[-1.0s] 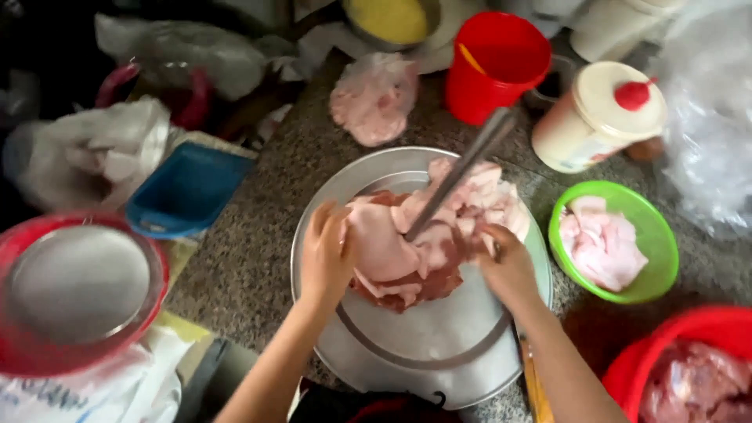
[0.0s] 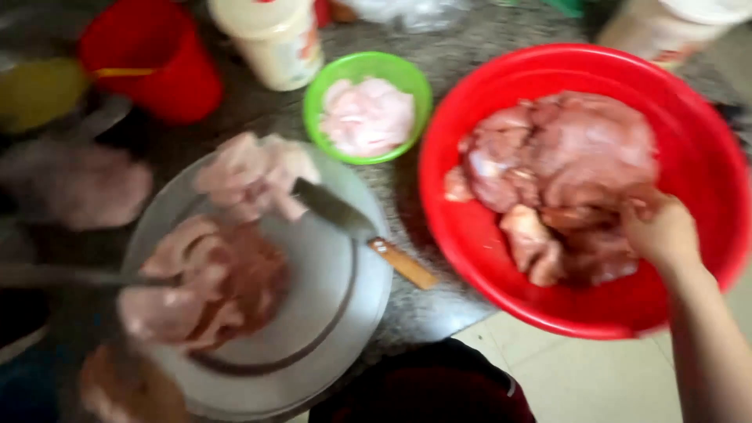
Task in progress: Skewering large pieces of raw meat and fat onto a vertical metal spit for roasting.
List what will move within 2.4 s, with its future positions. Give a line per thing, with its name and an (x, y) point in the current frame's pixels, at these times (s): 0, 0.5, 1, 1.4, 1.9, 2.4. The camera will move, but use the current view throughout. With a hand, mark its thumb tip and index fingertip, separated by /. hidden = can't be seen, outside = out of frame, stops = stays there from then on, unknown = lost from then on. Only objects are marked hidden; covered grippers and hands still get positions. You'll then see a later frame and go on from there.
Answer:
large slab of raw red meat: (599, 147) (599, 147) (602, 129) (605, 132) (583, 91) (110, 239)
right hand: (630, 207)/(623, 198) (613, 145)/(643, 140) (625, 127)/(652, 125) (594, 130)/(614, 128) (554, 77)/(552, 78) (128, 163)/(129, 143)

